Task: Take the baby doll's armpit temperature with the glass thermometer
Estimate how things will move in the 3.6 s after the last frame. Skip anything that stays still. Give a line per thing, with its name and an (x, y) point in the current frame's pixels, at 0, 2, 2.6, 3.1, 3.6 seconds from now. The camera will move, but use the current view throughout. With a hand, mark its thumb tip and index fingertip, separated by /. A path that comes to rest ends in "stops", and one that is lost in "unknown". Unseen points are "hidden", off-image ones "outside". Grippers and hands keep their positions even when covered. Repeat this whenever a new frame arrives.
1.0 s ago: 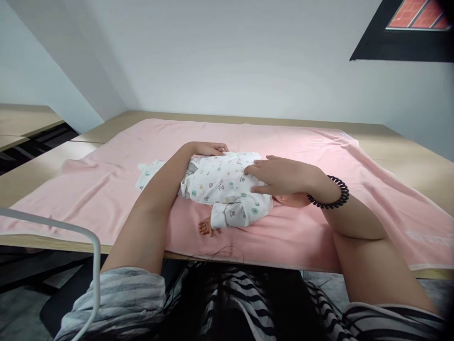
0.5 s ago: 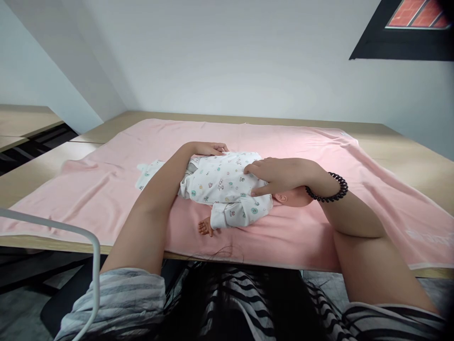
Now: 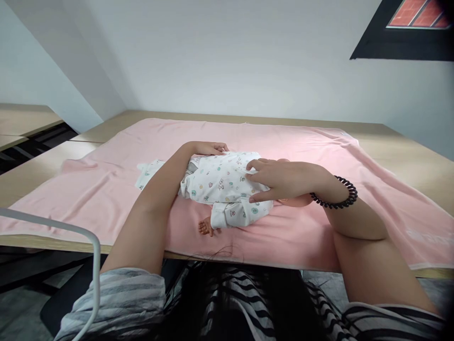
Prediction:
right hand: (249, 200)/(263, 189) (265, 210)/(252, 217) (259, 175)/(256, 172) (266, 173)/(256, 170) (264, 172)/(259, 170)

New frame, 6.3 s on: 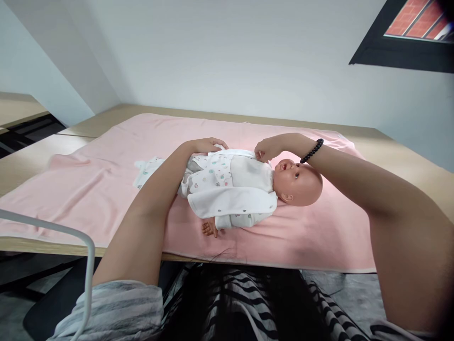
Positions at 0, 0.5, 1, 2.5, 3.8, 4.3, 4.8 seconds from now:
glass thermometer with blue end: hidden (263, 106) (328, 6) hidden (305, 89) (282, 152) (280, 156)
left hand: (225, 155)/(228, 153) (236, 117)/(240, 114) (263, 18)/(265, 6) (259, 38)/(286, 24) (251, 105)/(253, 92) (212, 150)/(212, 147) (216, 152)/(217, 150)
right hand: (265, 161)/(265, 159) (283, 96)/(281, 100) outside (410, 6)/(386, 38) (329, 94)/(334, 83) (293, 150)/(294, 149) (294, 156)/(290, 153)

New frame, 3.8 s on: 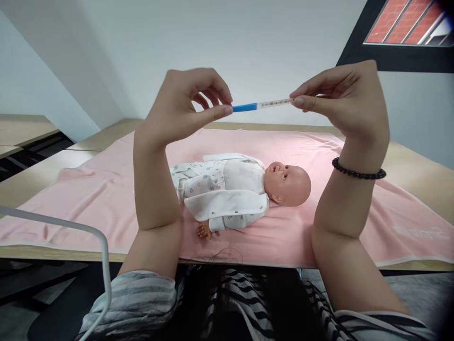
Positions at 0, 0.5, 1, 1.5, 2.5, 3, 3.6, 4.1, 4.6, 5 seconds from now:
glass thermometer with blue end: (262, 105) (273, 155) (272, 160) stops
left hand: (230, 117)/(231, 106) (206, 157)/(207, 154) (211, 158)/(213, 157) (217, 150)/(220, 143) (193, 172)/(202, 170) (213, 222)/(210, 223) unknown
right hand: (296, 104)/(297, 95) (285, 153)/(286, 152) (286, 159)/(283, 157) (265, 166)/(265, 165) (261, 179)/(253, 179) (264, 206)/(253, 208) (258, 207)/(247, 207) (278, 194)/(266, 201) (264, 169)/(272, 167) (262, 172)/(265, 171)

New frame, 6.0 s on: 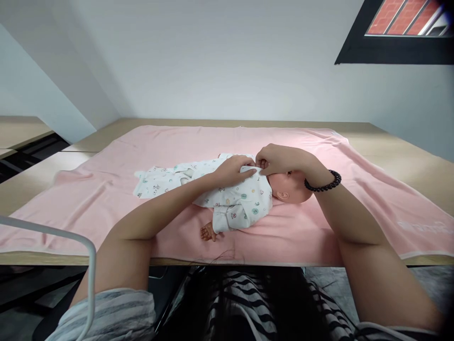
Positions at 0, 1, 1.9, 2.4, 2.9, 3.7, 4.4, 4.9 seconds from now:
left hand: (256, 171)/(255, 172) (255, 171)/(254, 173) (232, 170)/(229, 172) (229, 173)/(225, 175) (228, 172)/(227, 174) (229, 169)/(228, 172) (229, 172)/(226, 174) (217, 170)/(209, 171)
right hand: (267, 171)/(271, 167) (266, 171)/(261, 171) (242, 168)/(242, 171) (242, 169)/(241, 175) (245, 173)/(242, 174) (246, 172)/(243, 177) (244, 172)/(246, 177) (228, 169)/(223, 162)

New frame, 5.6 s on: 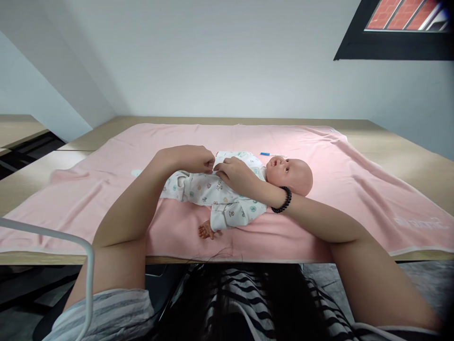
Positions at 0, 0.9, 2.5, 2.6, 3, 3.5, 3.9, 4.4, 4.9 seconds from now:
left hand: (213, 174)/(201, 171) (204, 174)/(204, 171) unknown
right hand: (218, 171)/(216, 173) (227, 174)/(224, 180) (226, 173)/(222, 176) (226, 172)/(222, 175) (228, 173)/(223, 175) (225, 172)/(221, 175) (226, 172)/(220, 176) (218, 171)/(220, 174) (223, 173)/(222, 177)

